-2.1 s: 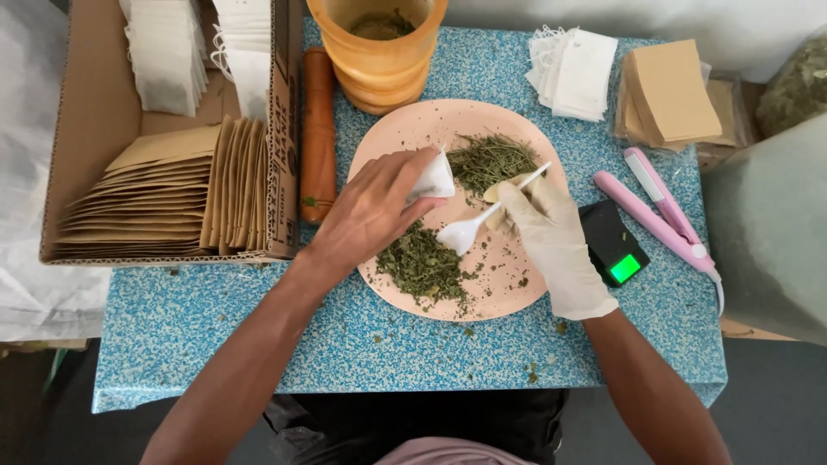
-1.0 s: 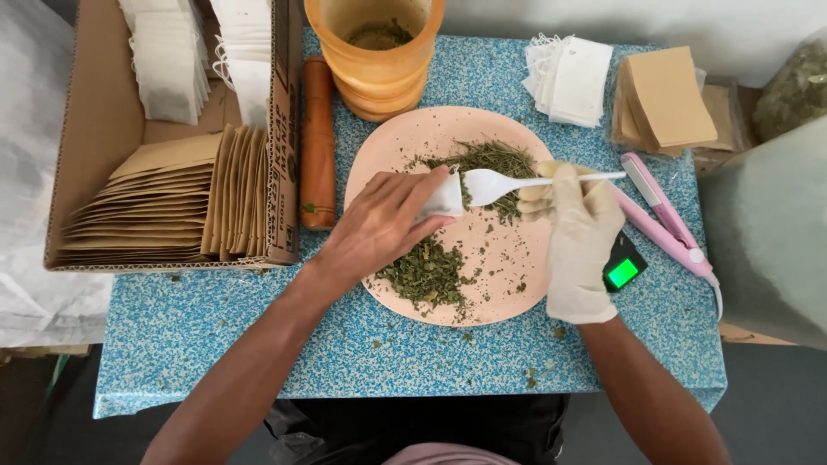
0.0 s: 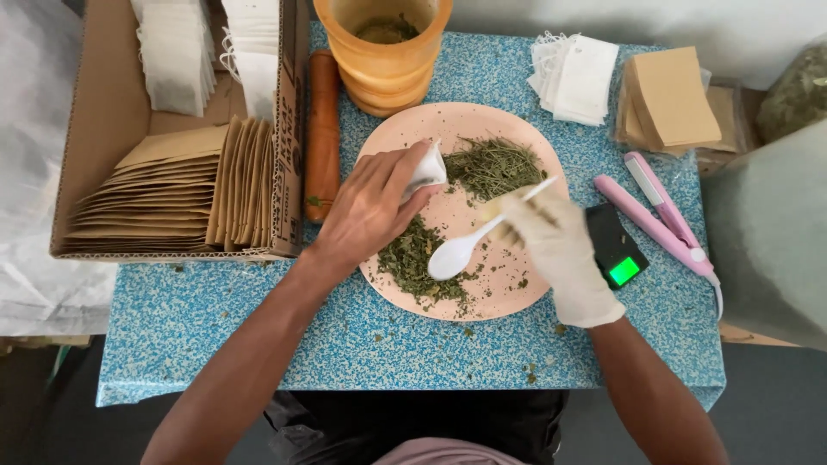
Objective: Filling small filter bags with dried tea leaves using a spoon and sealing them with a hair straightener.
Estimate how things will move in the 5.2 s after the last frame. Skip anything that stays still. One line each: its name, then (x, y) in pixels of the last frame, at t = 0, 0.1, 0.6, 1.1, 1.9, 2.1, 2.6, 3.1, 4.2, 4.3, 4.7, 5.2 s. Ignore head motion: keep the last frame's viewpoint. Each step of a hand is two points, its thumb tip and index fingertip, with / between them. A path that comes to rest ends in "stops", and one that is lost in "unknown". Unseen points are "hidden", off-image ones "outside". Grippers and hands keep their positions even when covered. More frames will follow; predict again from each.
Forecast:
white plastic spoon: (483, 231) (477, 232) (481, 231) (489, 232) (494, 224) (487, 227) (519, 208) (551, 179) (524, 215) (536, 201) (516, 199) (507, 206)
small white filter bag: (426, 171) (426, 174) (427, 173) (426, 174) (432, 177) (432, 176) (437, 184) (445, 199) (439, 194) stops
left hand: (434, 189)/(430, 147) (434, 190)/(430, 147) (436, 191)/(432, 148) (435, 190)/(432, 147) (442, 195)/(445, 150) (441, 196)/(442, 147) (448, 207)/(450, 155) (457, 226)/(457, 167) (451, 216)/(453, 166) (447, 214)/(444, 162) stops
right hand: (504, 198)/(491, 211) (493, 204)/(483, 217) (495, 210)/(486, 224) (501, 204)/(488, 218) (489, 201)/(485, 210) (490, 203)/(480, 210) (539, 172)/(523, 191) (588, 156)/(573, 162) (550, 226)/(550, 225) (575, 210)/(564, 211) (537, 179)/(519, 184) (530, 177)/(510, 188)

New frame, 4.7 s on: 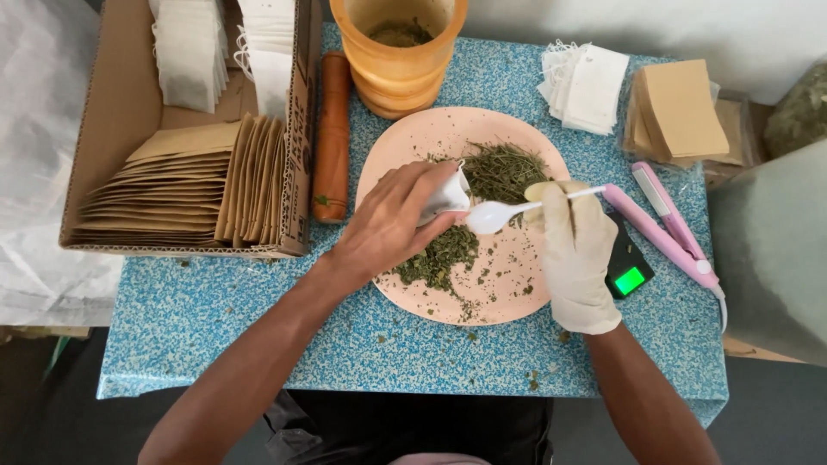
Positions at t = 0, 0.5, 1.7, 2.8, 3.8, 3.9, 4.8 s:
white plastic spoon: (527, 207) (516, 214) (531, 214) (505, 231) (547, 202) (556, 197) (545, 212)
right hand: (549, 187)/(531, 192) (541, 185)/(520, 195) (558, 207)/(549, 201) (522, 196)/(507, 215) (589, 171)/(565, 180) (600, 165)/(577, 176) (572, 217)/(560, 206)

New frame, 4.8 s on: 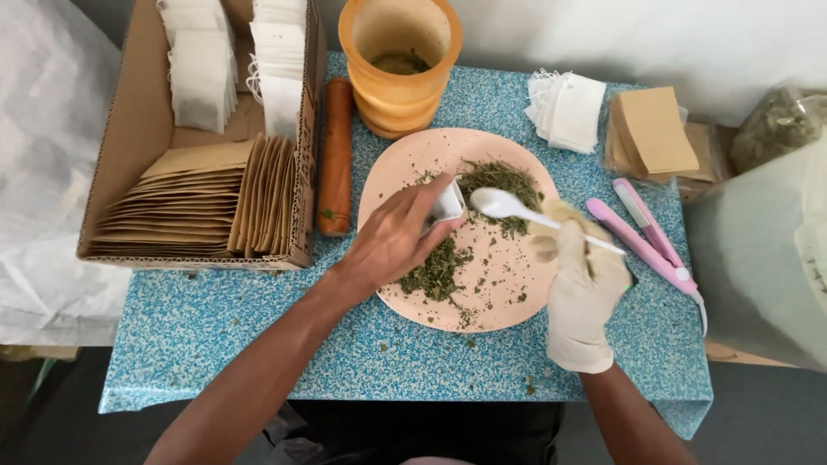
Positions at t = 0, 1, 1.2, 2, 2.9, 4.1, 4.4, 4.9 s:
white plastic spoon: (539, 218) (499, 259) stops
small white filter bag: (445, 205) (445, 210) (449, 220) (464, 221) (472, 211) (474, 202) (468, 202) (463, 199)
left hand: (456, 225)/(455, 177) (461, 227)/(453, 175) (464, 238)/(462, 178) (455, 222)/(463, 219) (460, 214)/(459, 221) (464, 232)/(458, 219) (459, 229)/(452, 210) (462, 223)/(449, 228)
right hand: (562, 225)/(551, 215) (561, 273)/(568, 253) (481, 234)/(478, 226) (483, 210)/(480, 194) (462, 224)/(467, 211) (462, 228)/(472, 218) (464, 229)/(473, 217) (461, 232)/(468, 222)

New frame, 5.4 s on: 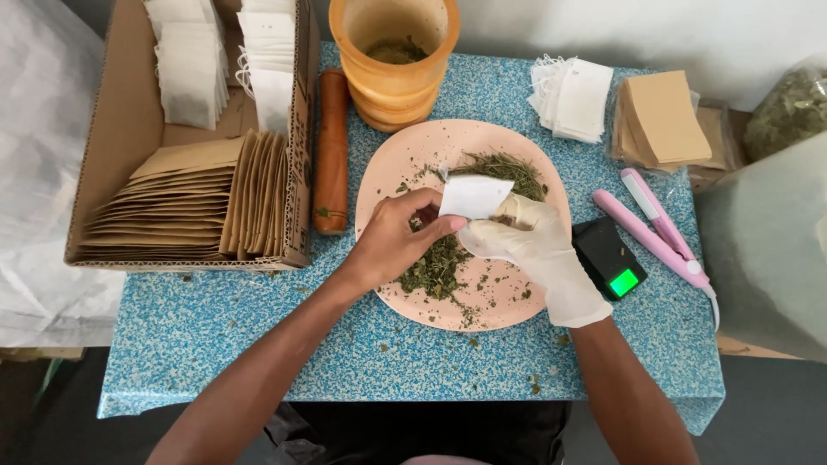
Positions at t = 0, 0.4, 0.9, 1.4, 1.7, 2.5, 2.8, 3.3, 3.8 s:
small white filter bag: (472, 201) (468, 197) (475, 196) (472, 201) (465, 197) (465, 198) (471, 212) (474, 216) (480, 217)
left hand: (463, 218)/(457, 220) (462, 217)/(455, 222) (460, 220)/(462, 219) (459, 224)/(462, 222) (457, 222)/(460, 222) (464, 215)/(460, 229) (463, 227)/(455, 245) stops
right hand: (465, 224)/(472, 222) (463, 221)/(468, 221) (466, 223)/(474, 213) (463, 221)/(470, 217) (467, 224)/(473, 217) (464, 224)/(471, 217) (482, 208)/(487, 205) (489, 196)/(495, 201) (470, 205)/(472, 200)

